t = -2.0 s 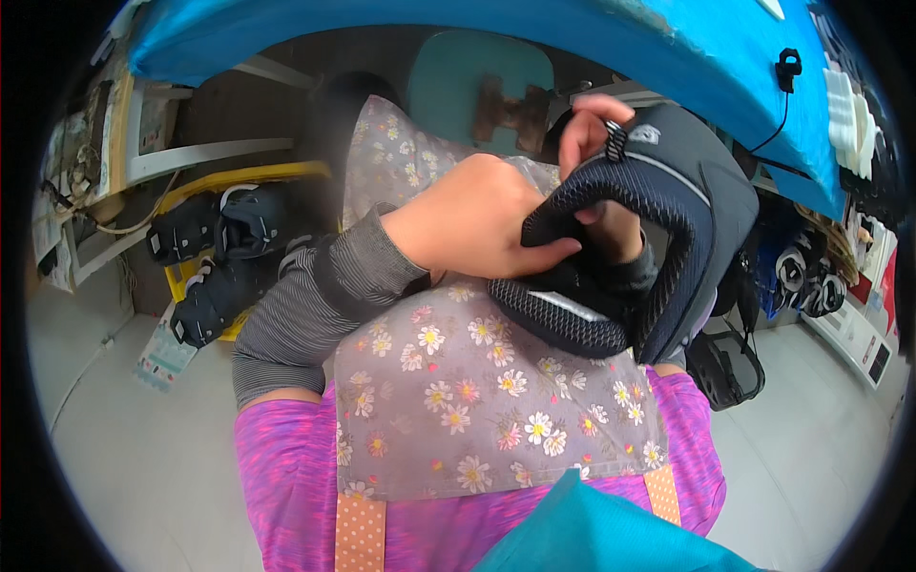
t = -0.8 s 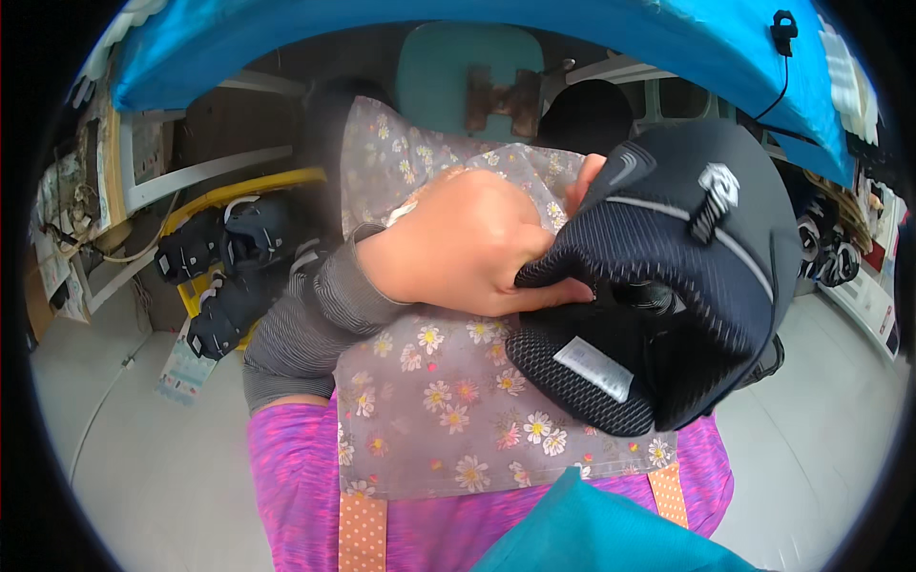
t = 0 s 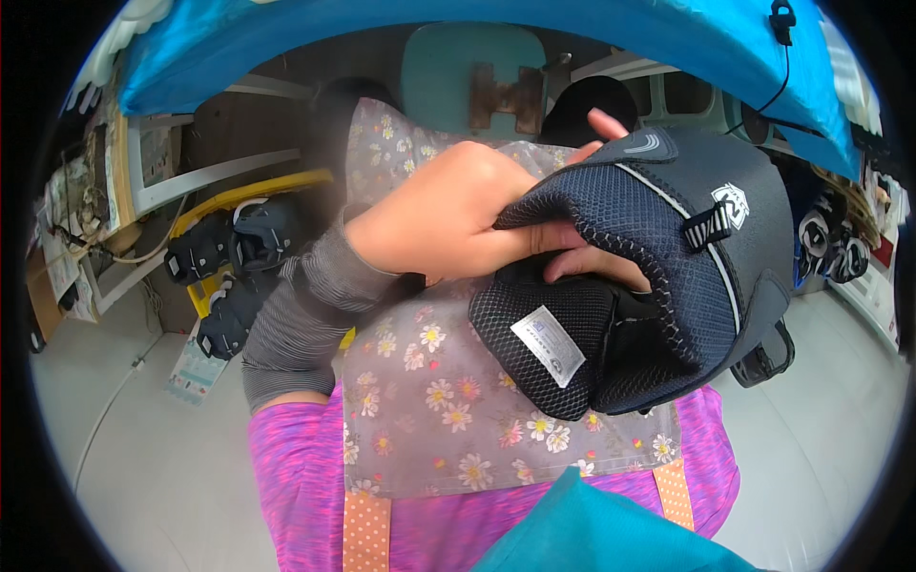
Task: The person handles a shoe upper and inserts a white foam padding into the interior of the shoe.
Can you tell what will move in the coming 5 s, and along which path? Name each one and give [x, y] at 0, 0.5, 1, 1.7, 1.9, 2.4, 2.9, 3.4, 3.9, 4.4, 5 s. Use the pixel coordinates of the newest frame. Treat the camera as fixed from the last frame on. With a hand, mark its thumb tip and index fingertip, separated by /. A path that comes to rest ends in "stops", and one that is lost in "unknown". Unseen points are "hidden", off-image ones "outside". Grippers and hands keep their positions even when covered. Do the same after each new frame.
black padded shoe upper with lavender edge: [651, 265] [646, 229] [673, 207] [661, 204] [667, 233] [647, 236] [672, 201] [654, 169] [577, 84] [563, 1] [598, 1]
left hand: [568, 246]/[544, 227] [575, 201]/[539, 185] [580, 227]/[539, 206] [568, 191]/[543, 176] [551, 165]/[539, 142] [532, 178]/[509, 169] [547, 198]/[533, 177] [529, 143]/[527, 126] [483, 113]/[494, 78] [413, 62]/[449, 26] [499, 101]/[441, 26]
right hand: [568, 212]/[595, 130] [555, 200]/[607, 107] [684, 134]/[687, 73] [606, 132]/[581, 118] [631, 128]/[604, 116] [611, 123]/[625, 95] [608, 105]/[587, 109] [622, 119]/[602, 111] [593, 105]/[580, 92] [535, 55]/[538, 30] [554, 105]/[538, 47]

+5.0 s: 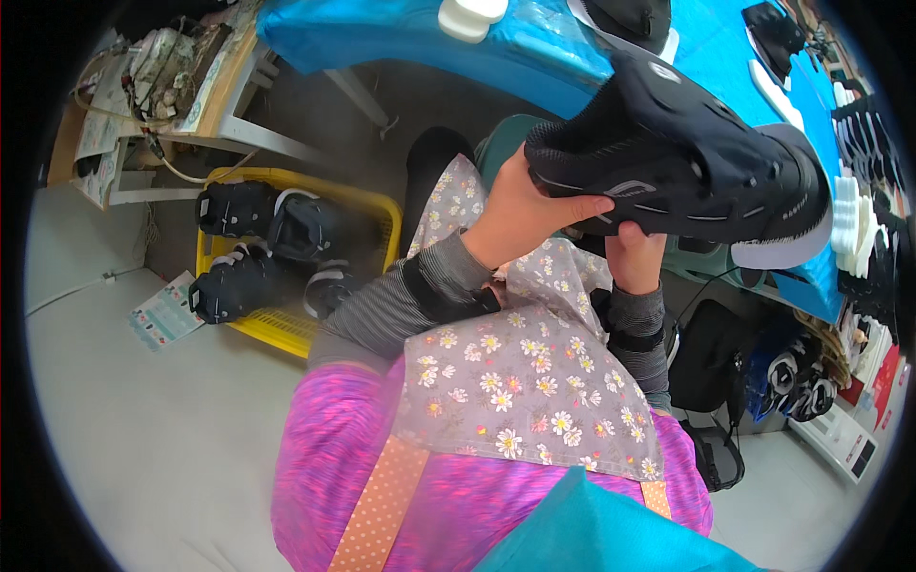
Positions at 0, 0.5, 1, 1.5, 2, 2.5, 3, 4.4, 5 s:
black padded shoe upper with lavender edge: [680, 164] [611, 175] [456, 159] [254, 298] [332, 309] [334, 301] [331, 305] [325, 296] hidden
left hand: [604, 209]/[582, 140] [577, 198]/[562, 152] [470, 219]/[455, 182] [284, 330]/[279, 343] [349, 333]/[339, 347] [361, 318]/[348, 332] [363, 315]/[349, 328] [419, 171]/[425, 172] [582, 39]/[578, 14]
right hand: [627, 223]/[625, 178] [646, 218]/[635, 174] [541, 195]/[531, 181] [509, 211]/[499, 199] [514, 230]/[508, 216] [516, 243]/[513, 229] [515, 245]/[513, 230] [545, 236]/[542, 221] [605, 161]/[604, 145]

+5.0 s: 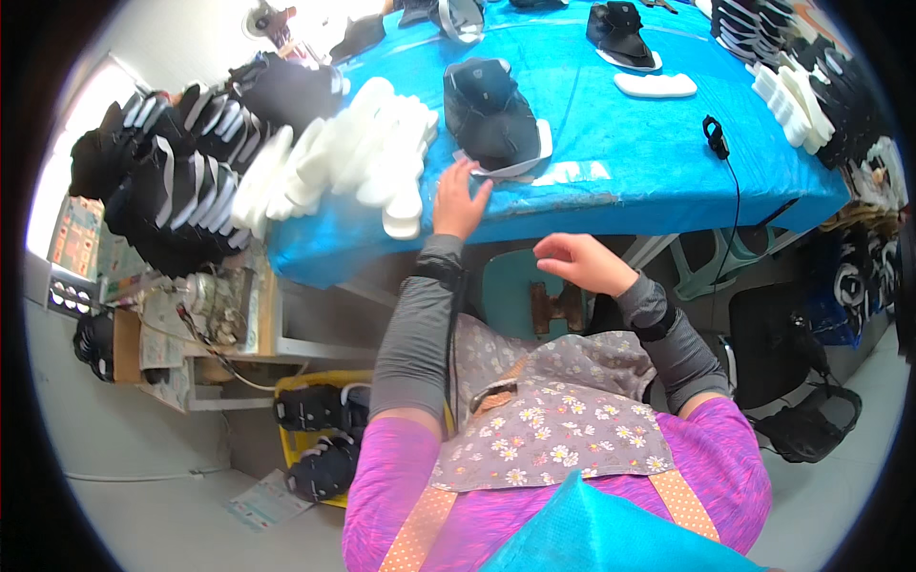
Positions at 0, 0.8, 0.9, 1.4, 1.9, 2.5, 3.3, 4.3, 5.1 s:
black shoe upper with loose lining: [494, 117] [522, 159] [535, 169] [523, 160] [525, 164] [529, 162] [527, 162] [530, 165] [523, 161]
white foam padding: hidden hidden hidden hidden hidden [364, 124] [389, 152] [401, 152] [393, 139]
left hand: [488, 183]/[475, 166] [434, 167]/[426, 154] [454, 166]/[444, 151] [457, 178]/[454, 160] [406, 166]/[399, 158] [379, 174]/[362, 173] [381, 198]/[371, 189] [405, 146]/[375, 150] [403, 152]/[379, 144]
right hand: [544, 265]/[540, 253] [600, 214]/[603, 208] [629, 207]/[630, 202] [596, 146]/[588, 136] [607, 152]/[601, 147] [607, 156]/[600, 152] [605, 154]/[598, 151] [608, 159]/[603, 154] [595, 156]/[591, 151]

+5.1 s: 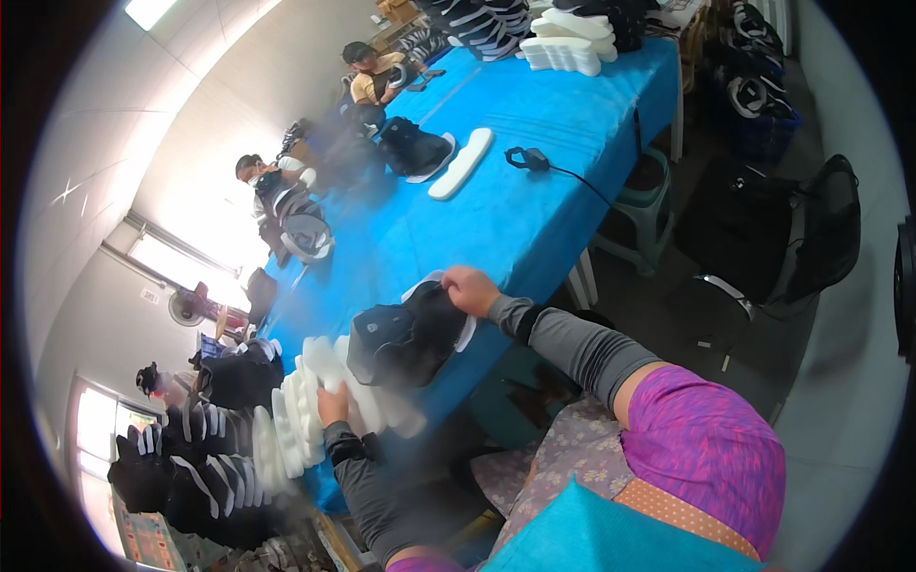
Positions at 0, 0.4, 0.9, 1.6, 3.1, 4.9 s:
black shoe upper with loose lining: [408, 336] [406, 342] [418, 336] [384, 368] [408, 336] [448, 346]
white foam padding: [329, 378] [309, 396] [331, 378] [420, 447] [474, 384] [429, 343]
left hand: [342, 382]/[324, 387] [323, 400]/[312, 394] [352, 412]/[330, 406] [352, 447]/[341, 430] [359, 370]/[352, 369] [436, 372]/[397, 361]
right hand: [450, 284]/[446, 283] [447, 287]/[443, 286] [450, 278]/[443, 272] [488, 437]/[465, 425] [484, 362]/[470, 340] [450, 334]/[434, 314]

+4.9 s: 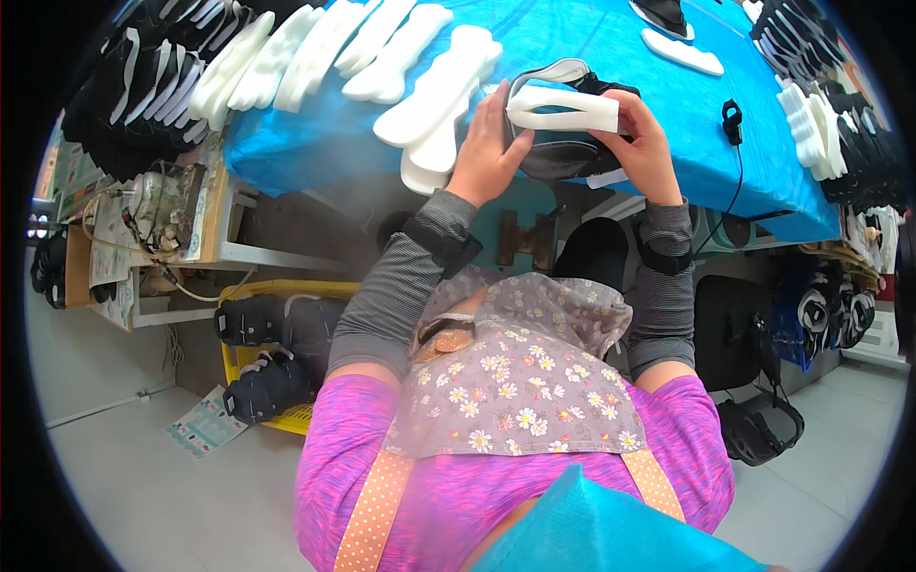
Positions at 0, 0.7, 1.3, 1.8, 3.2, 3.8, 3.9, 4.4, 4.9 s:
white foam padding: [563, 109] [548, 106] [538, 109] [536, 93] [540, 85] [533, 77] [534, 76] [538, 78] [550, 78]
left hand: [532, 135]/[504, 85] [532, 96]/[506, 98] [519, 95]/[514, 72] [512, 70]/[516, 33] [551, 63]/[549, 51] [504, 116]/[523, 77] [503, 96]/[512, 77] [506, 104]/[516, 83] [525, 114]/[560, 77]
right hand: [592, 128]/[602, 100] [573, 120]/[580, 93] [568, 129]/[570, 103] [559, 105]/[568, 87] [565, 94]/[584, 91] [559, 93]/[559, 87] [557, 92]/[557, 87] [560, 103]/[555, 88] [560, 103]/[556, 91]

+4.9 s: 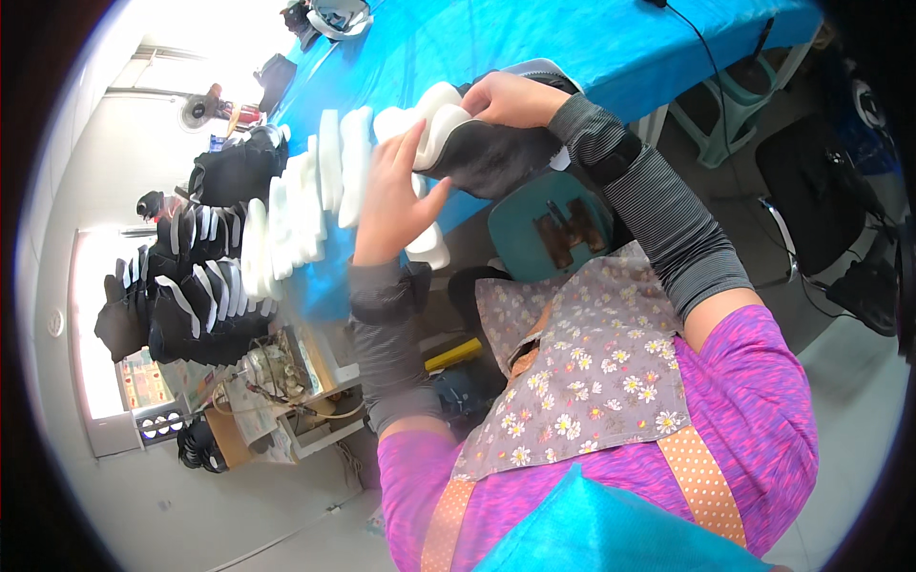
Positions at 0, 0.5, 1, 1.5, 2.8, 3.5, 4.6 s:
black shoe upper with loose lining: [498, 143] [499, 146] [512, 142] [507, 132] [467, 154] [472, 169] [496, 120]
white foam padding: [439, 122] [436, 119] [450, 118] [443, 129] hidden [427, 267] [391, 91]
left hand: [442, 169]/[431, 125] [447, 156]/[433, 142] [483, 145]/[469, 125] [495, 169]/[468, 155] [426, 237]/[436, 202] [418, 343]/[457, 220] [484, 170]/[464, 156]
right hand: [471, 127]/[465, 117] [472, 133]/[464, 127] [494, 128]/[486, 127] [510, 78]/[497, 81] [603, 165]/[613, 165] [614, 92]/[605, 86] [583, 137]/[567, 134]

